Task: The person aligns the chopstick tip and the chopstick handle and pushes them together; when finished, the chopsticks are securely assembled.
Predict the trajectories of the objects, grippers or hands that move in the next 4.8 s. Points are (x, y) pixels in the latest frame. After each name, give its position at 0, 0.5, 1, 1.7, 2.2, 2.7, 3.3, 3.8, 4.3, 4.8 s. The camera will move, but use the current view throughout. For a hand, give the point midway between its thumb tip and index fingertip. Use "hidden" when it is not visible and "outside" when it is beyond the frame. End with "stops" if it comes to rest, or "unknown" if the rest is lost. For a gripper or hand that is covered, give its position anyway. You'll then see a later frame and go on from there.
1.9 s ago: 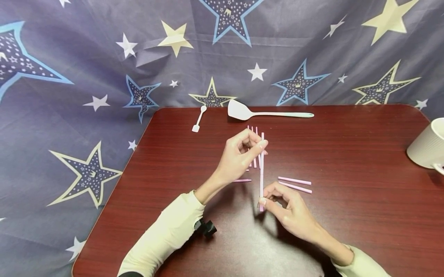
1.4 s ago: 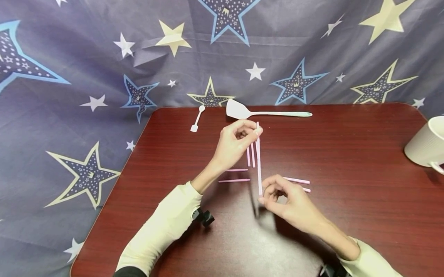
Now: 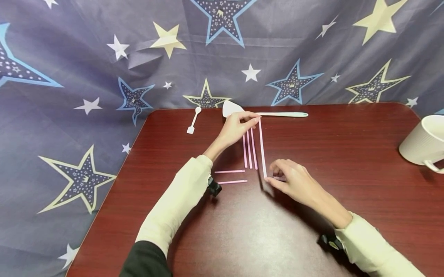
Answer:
left hand: (255, 118) (254, 120) (253, 123) (251, 124) (250, 125) (249, 125) (250, 127) (248, 123) (240, 128) (225, 148)
right hand: (264, 174) (264, 169) (263, 167) stops

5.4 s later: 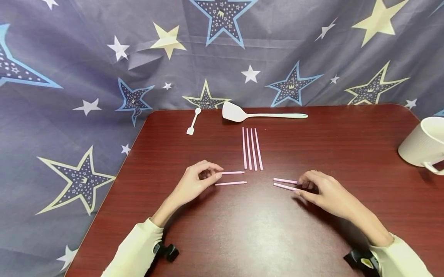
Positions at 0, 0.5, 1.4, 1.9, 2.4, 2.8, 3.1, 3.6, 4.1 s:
pink chopstick tip: (231, 183) (232, 183) (232, 184) (232, 187) (233, 186) (234, 181) (234, 178) (239, 180) (241, 181)
pink chopstick handle: (289, 188) (290, 188) (290, 189) (290, 191) (289, 189) (287, 185) (285, 183) (278, 184) (276, 184)
left hand: (217, 173) (219, 183) (216, 187) (216, 188) (216, 186) (215, 182) (214, 179) (218, 179) (219, 180)
right hand: (292, 189) (291, 192) (291, 192) (292, 193) (292, 190) (292, 187) (290, 187) (285, 186) (282, 187)

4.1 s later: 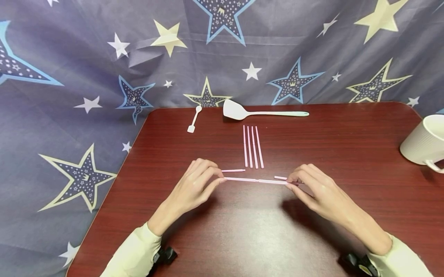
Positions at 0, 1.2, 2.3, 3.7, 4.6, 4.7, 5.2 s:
pink chopstick tip: (241, 179) (241, 161) (259, 157) (256, 151) (258, 155) (258, 154) (261, 145)
pink chopstick handle: (276, 182) (261, 187) (259, 192) (255, 187) (257, 189) (258, 188) (263, 179)
left hand: (220, 178) (229, 149) (257, 144) (252, 135) (254, 133) (253, 132) (255, 125)
right hand: (283, 184) (263, 199) (252, 202) (250, 203) (255, 202) (256, 201) (262, 192)

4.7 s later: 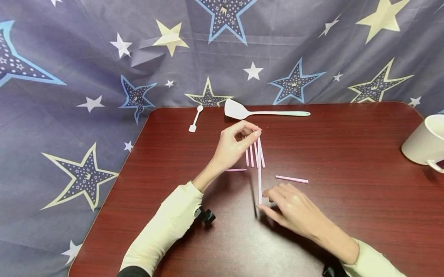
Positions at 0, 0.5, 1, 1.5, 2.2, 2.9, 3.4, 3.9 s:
pink chopstick tip: (259, 153) (263, 144) (269, 136) (269, 135) stops
pink chopstick handle: (260, 187) (265, 178) (271, 167) (273, 161) (272, 157) stops
left hand: (255, 132) (257, 125) (263, 119) (261, 119) (260, 122) (258, 126) stops
right hand: (258, 201) (264, 191) (271, 179) (275, 172) (272, 167) stops

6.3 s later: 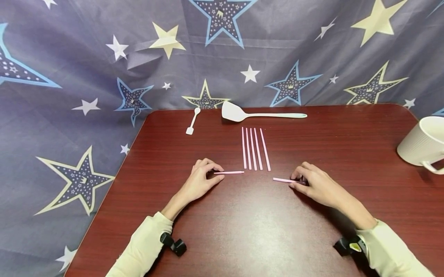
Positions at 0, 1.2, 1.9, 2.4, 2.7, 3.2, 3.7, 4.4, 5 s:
pink chopstick tip: (229, 172) (230, 176) (229, 173) (234, 173) (235, 175) (242, 176) stops
pink chopstick handle: (287, 181) (286, 181) (287, 178) (286, 178) (283, 177) (278, 177) (277, 177) stops
right hand: (286, 182) (286, 182) (288, 179) (286, 177) (285, 178) (281, 177) (279, 177) stops

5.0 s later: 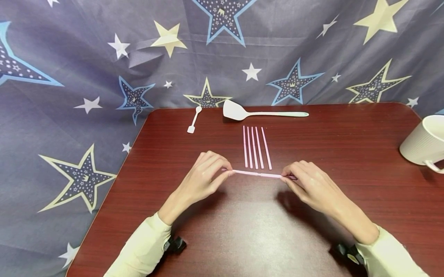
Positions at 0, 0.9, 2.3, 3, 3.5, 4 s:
pink chopstick tip: (244, 172) (242, 166) (251, 154) (253, 155) stops
pink chopstick handle: (276, 176) (270, 179) (262, 188) stops
left hand: (228, 172) (227, 161) (244, 143) (245, 144) stops
right hand: (278, 177) (271, 183) (258, 190) stops

